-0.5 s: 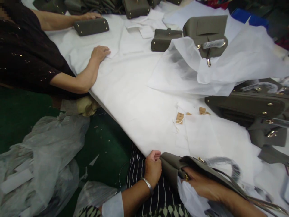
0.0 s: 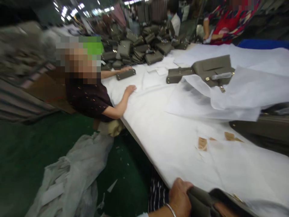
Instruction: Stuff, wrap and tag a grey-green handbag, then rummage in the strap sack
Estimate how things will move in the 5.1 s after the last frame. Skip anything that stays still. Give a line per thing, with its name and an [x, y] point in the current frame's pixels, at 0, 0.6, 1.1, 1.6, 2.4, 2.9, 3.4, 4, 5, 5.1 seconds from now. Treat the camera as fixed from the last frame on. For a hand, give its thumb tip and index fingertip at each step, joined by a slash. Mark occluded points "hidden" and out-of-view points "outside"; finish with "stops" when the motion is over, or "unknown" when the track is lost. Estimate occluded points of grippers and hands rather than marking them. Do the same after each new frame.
grey-green handbag with gold clasp: outside outside outside [247, 209] outside outside outside outside outside outside

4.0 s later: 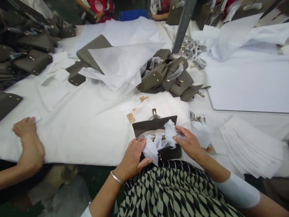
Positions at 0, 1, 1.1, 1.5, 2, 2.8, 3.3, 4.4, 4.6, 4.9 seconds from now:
grey-green handbag with gold clasp: [156, 137] [158, 143] [158, 143] [158, 146] [157, 141] [158, 142] [158, 143] [157, 146] stops
crumpled white stuffing paper: [159, 142] [156, 150] [159, 150] [162, 152] [162, 152] [166, 149] [165, 151] [168, 143] [168, 141] [166, 154]
coiled strap in plastic wrap: [197, 118] [197, 118] [197, 118] [197, 118] [197, 118] [195, 117] [213, 115] [169, 160] [172, 151] [175, 136]
left hand: [151, 158]/[148, 140] [152, 159]/[155, 151] [155, 158]/[157, 156] unknown
right hand: [174, 136]/[174, 127] [161, 167]/[160, 161] [163, 166]/[162, 161] [169, 160]/[169, 161] [170, 161]/[172, 161] [192, 113]/[192, 111] [221, 111]/[215, 108] [179, 173]/[163, 152] [179, 159]/[164, 145] [178, 142]/[169, 133]

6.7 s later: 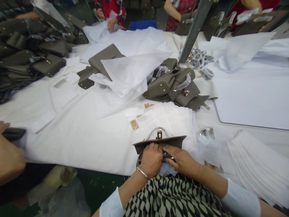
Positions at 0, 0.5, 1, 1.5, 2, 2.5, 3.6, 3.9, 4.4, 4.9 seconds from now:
grey-green handbag with gold clasp: [160, 152] [159, 149] [158, 149] [160, 147] [160, 153] [160, 157] [163, 145] [165, 150] [163, 151] [161, 151]
crumpled white stuffing paper: [167, 169] [159, 156] [155, 146] hidden hidden hidden hidden hidden [160, 137] [157, 138]
thin white foam sheet: hidden hidden hidden hidden hidden hidden [168, 112] [168, 112] [158, 114] [150, 110]
left hand: [159, 152]/[160, 150] [154, 142]/[156, 142] [154, 135]/[152, 140] [159, 141]/[157, 142] [155, 140]/[153, 142] [164, 164]/[158, 152] [163, 142]/[163, 146] [162, 147]/[161, 151] [162, 148]/[159, 152] [161, 151]/[158, 156]
right hand: [166, 159]/[162, 149] [168, 127]/[166, 124] [150, 129]/[152, 124] [152, 132]/[152, 127] [163, 146]/[157, 136] [163, 147]/[162, 139] [165, 132]/[161, 125] [159, 132]/[158, 129] [160, 121]/[160, 116] [161, 112]/[163, 112]

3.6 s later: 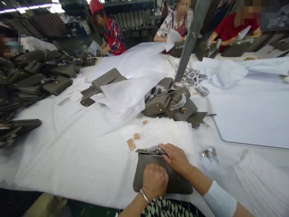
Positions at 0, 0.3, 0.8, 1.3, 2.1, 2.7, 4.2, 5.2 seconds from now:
grey-green handbag with gold clasp: [163, 173] [164, 179] [163, 180] [161, 179] [157, 171] stops
thin white foam sheet: [167, 134] [167, 134] [157, 134] [147, 133] [161, 189] [162, 192] [163, 189] [159, 194]
left hand: [162, 169]/[162, 174] [162, 175]/[160, 179] [161, 177]/[158, 182] [160, 182]/[157, 188] [144, 175]/[144, 176] [143, 181]/[141, 184] [155, 193]/[164, 185] [152, 190]/[159, 187]
right hand: [164, 156]/[159, 147] [158, 157]/[156, 152] [159, 141]/[159, 136] [158, 135]/[161, 135] [159, 173]/[159, 167] [174, 176]/[179, 175] [177, 174]/[183, 164] [164, 196]/[162, 187]

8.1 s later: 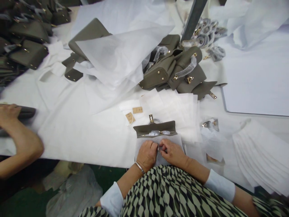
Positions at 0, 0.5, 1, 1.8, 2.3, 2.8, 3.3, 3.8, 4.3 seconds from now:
grey-green handbag with gold clasp: [157, 140] [157, 140] [157, 140] [158, 141] [159, 145] stops
thin white foam sheet: [160, 151] [159, 152] [159, 153] [161, 154] [160, 158] [159, 159] [160, 158] stops
left hand: [156, 148]/[157, 148] [159, 149]/[158, 149] [157, 152]/[160, 149] [160, 155]/[162, 144] [159, 153]/[156, 146] [156, 151]/[154, 149] [156, 152]/[154, 150] [156, 151]/[153, 146] [158, 151]/[156, 149]
right hand: [162, 151]/[161, 147] [161, 150]/[160, 146] [162, 154]/[160, 148] [151, 130]/[152, 130] [155, 146]/[151, 143] [157, 153]/[153, 147] [158, 152]/[154, 147] [157, 154]/[156, 149] [158, 153]/[157, 148]

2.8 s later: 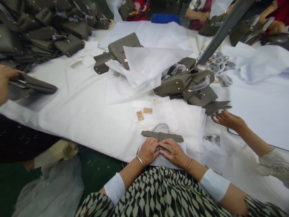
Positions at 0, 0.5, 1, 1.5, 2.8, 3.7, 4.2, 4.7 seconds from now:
grey-green handbag with gold clasp: [163, 146] [162, 145] [163, 145] [163, 145] [160, 144] [161, 143] [163, 139] [164, 135]
left hand: [160, 150]/[159, 147] [161, 150]/[159, 148] [160, 150]/[159, 144] [163, 150]/[160, 148] [162, 147]/[160, 148] [162, 151]/[162, 152] unknown

